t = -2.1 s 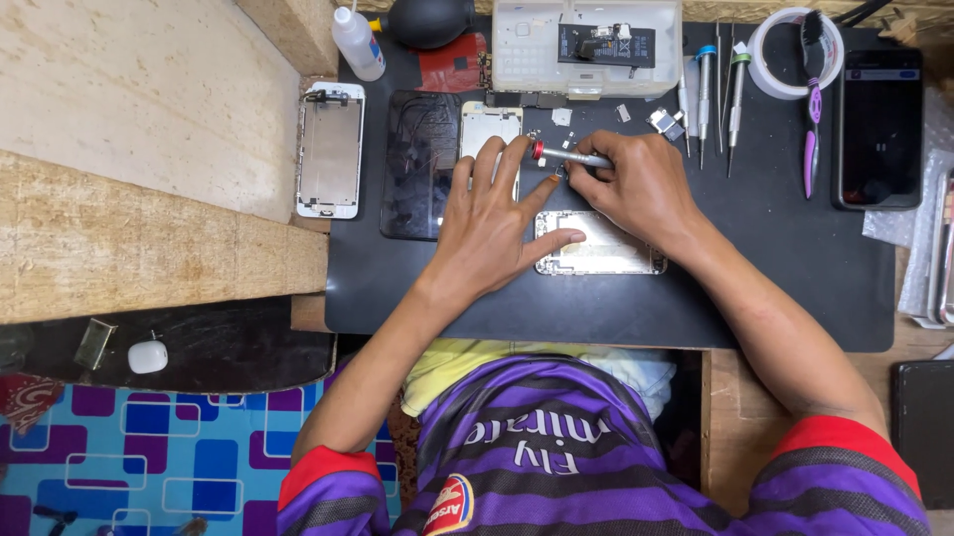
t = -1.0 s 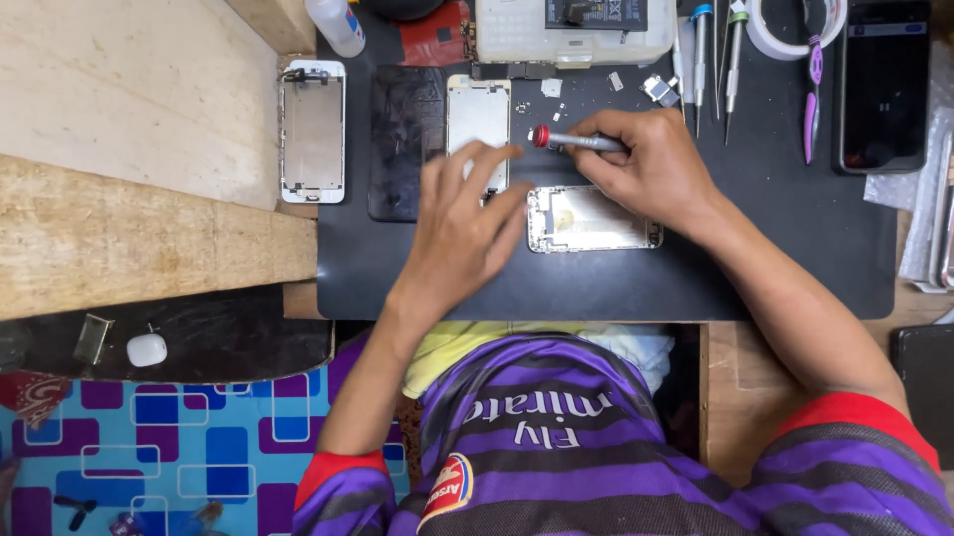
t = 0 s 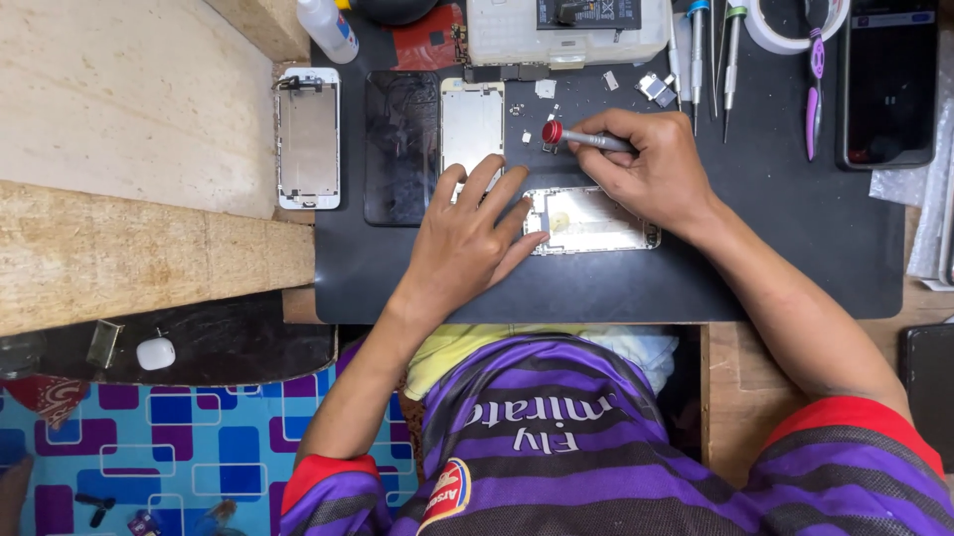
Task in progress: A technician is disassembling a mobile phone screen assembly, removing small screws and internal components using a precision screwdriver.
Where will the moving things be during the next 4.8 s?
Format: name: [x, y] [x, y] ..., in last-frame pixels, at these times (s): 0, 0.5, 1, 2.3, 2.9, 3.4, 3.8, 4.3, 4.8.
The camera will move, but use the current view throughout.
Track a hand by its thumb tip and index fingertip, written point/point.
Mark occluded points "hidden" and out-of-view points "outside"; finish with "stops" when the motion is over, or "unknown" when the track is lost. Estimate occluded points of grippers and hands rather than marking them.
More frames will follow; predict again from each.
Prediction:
red-capped precision screwdriver: [593, 140] [635, 78] [572, 107] [546, 146] [539, 156] [533, 156] [565, 152] hidden [809, 103]
silver phone rear housing: [592, 219] [592, 216] [588, 217] [573, 223] [572, 222] [572, 224] [586, 218] stops
left hand: [546, 231]/[526, 204] [542, 232]/[517, 206] [541, 238]/[518, 215] [539, 240]/[524, 212] [541, 243]/[524, 211] [542, 244]/[525, 210] [548, 253]/[524, 212] [564, 257]/[515, 216] [558, 261]/[523, 211]
right hand: [585, 144]/[570, 137] [622, 103]/[609, 110] [598, 137]/[601, 111] [557, 175]/[562, 160] [560, 176]/[565, 161] [562, 173]/[569, 159] [612, 146]/[622, 129] [730, 61]/[750, 37] [762, 94]/[786, 55]

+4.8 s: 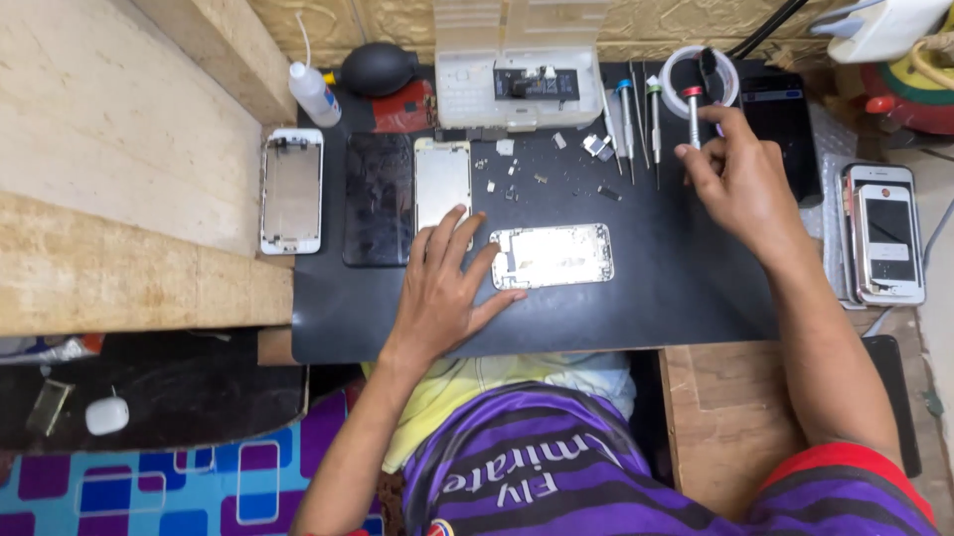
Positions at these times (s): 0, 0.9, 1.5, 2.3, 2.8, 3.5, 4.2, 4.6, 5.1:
red-capped precision screwdriver: [693, 137] [689, 164] stops
left hand: [527, 292]/[493, 249] [523, 296]/[489, 252] [523, 300]/[490, 253] [522, 302]/[490, 253] [524, 301]/[493, 256] [524, 311]/[496, 241] [514, 290]/[503, 250] stops
right hand: [682, 150]/[696, 122] [657, 172]/[664, 149] [511, 202]/[514, 185] [498, 203]/[499, 181] [524, 251]/[522, 240] [534, 291]/[533, 232] [605, 263]/[607, 227] [601, 278]/[603, 240] [571, 293]/[563, 255]

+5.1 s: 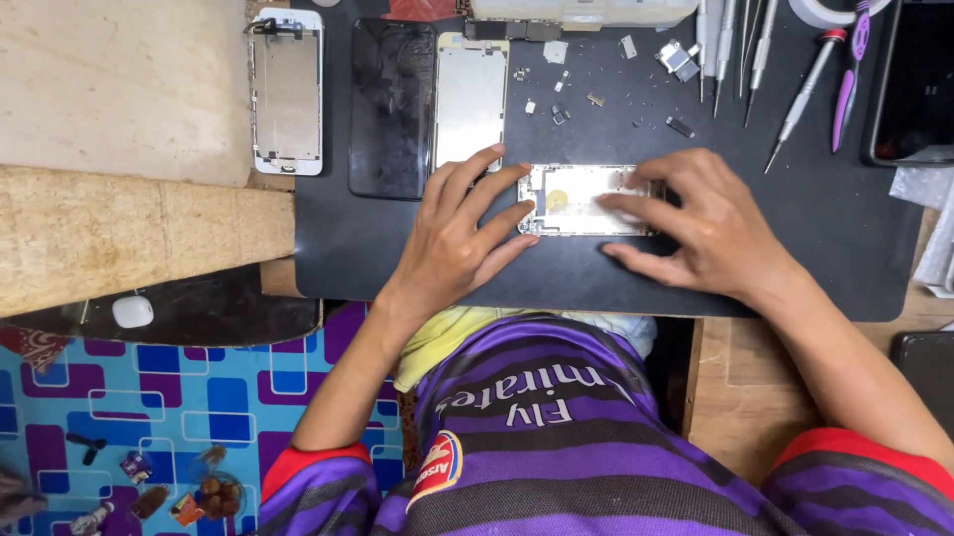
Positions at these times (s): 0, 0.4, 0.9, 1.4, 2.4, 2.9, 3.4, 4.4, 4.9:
left hand: [541, 233]/[528, 206] [537, 231]/[523, 214] [537, 230]/[525, 213] [545, 239]/[531, 209] [603, 375]/[671, 312] [573, 237]/[563, 167] [561, 238]/[558, 176] stops
right hand: [608, 248]/[607, 202] [557, 244]/[545, 207] [619, 238]/[630, 182] [643, 232]/[668, 179] [634, 236]/[650, 191] [636, 236]/[652, 191] [636, 230]/[646, 198] [694, 130]/[703, 117] [669, 129]/[669, 128]

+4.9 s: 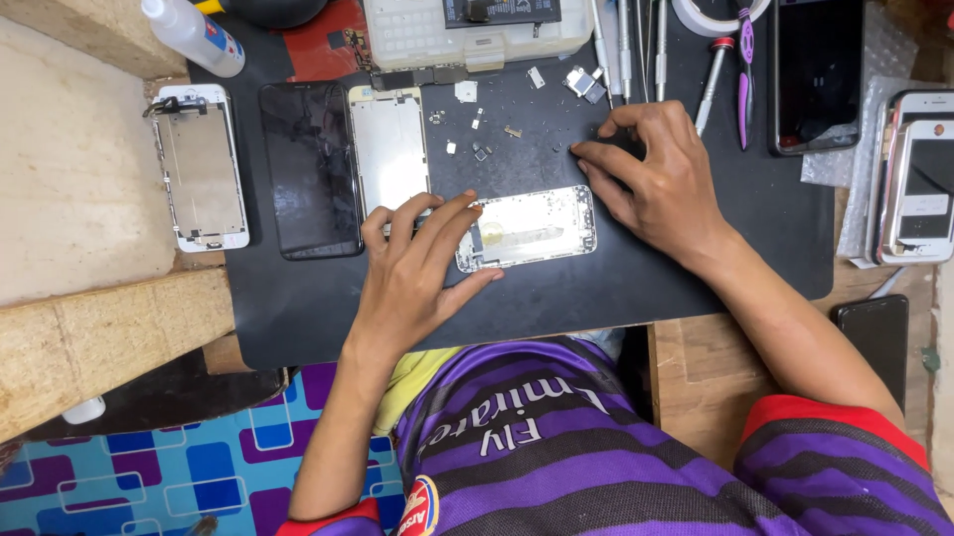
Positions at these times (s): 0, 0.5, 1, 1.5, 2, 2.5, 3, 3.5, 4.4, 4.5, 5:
left hand: [500, 269]/[482, 210] [504, 269]/[476, 214] [500, 270]/[479, 211] [497, 272]/[473, 210] [491, 276]/[455, 221] [484, 271]/[455, 237] [484, 271]/[461, 238] [484, 269]/[463, 235] [490, 268]/[459, 227] stops
right hand: [583, 153]/[583, 152] [571, 155]/[561, 145] [573, 154]/[566, 150] [579, 191]/[573, 175] [570, 262]/[575, 203] [569, 257]/[577, 207] [570, 259]/[580, 204] [567, 254]/[570, 211] [576, 251]/[593, 193] [575, 252]/[592, 195] [566, 256]/[583, 203]

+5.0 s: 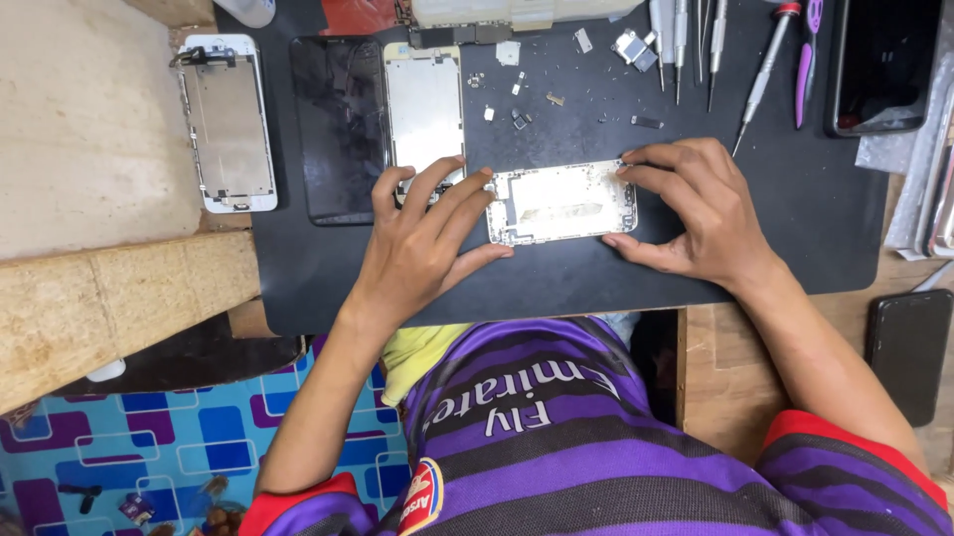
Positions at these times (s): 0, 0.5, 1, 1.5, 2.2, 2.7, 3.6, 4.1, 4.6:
left hand: [517, 246]/[487, 195] [512, 247]/[493, 191] [512, 245]/[498, 191] [514, 247]/[494, 193] [514, 240]/[495, 221] [513, 242]/[497, 211] [512, 244]/[495, 205] [513, 245]/[496, 190] [514, 247]/[497, 187]
right hand: [599, 233]/[621, 177] [602, 228]/[609, 176] [602, 225]/[614, 177] [601, 230]/[594, 189] [604, 231]/[619, 196] [662, 131]/[669, 115] [635, 42]/[650, 22] unknown

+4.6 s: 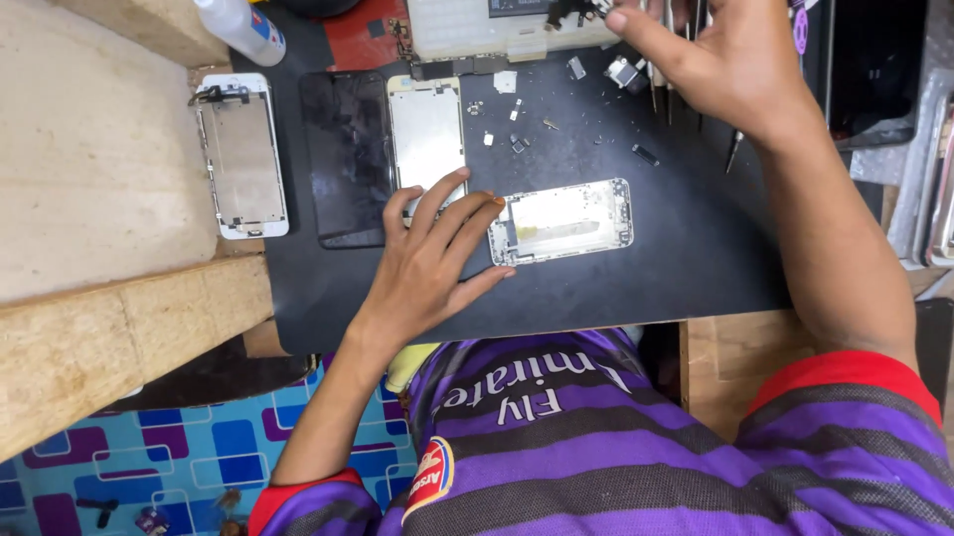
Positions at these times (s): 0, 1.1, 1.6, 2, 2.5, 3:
red-capped precision screwdriver: [741, 131] [741, 131] [741, 131] [741, 131] [762, 104] [707, 215]
silver phone rear housing: [560, 222] [554, 243] [551, 233] [552, 233] [557, 241] [557, 249]
black charging port flex cable: [581, 10] [627, 180] [597, 118] [572, 65] outside outside
left hand: [516, 265]/[498, 208] [530, 301]/[482, 263] [513, 282]/[483, 246] [512, 279]/[490, 230] [525, 290]/[497, 237] [534, 303]/[496, 249]
right hand: [620, 15]/[638, 17] [652, 185]/[657, 171] unknown

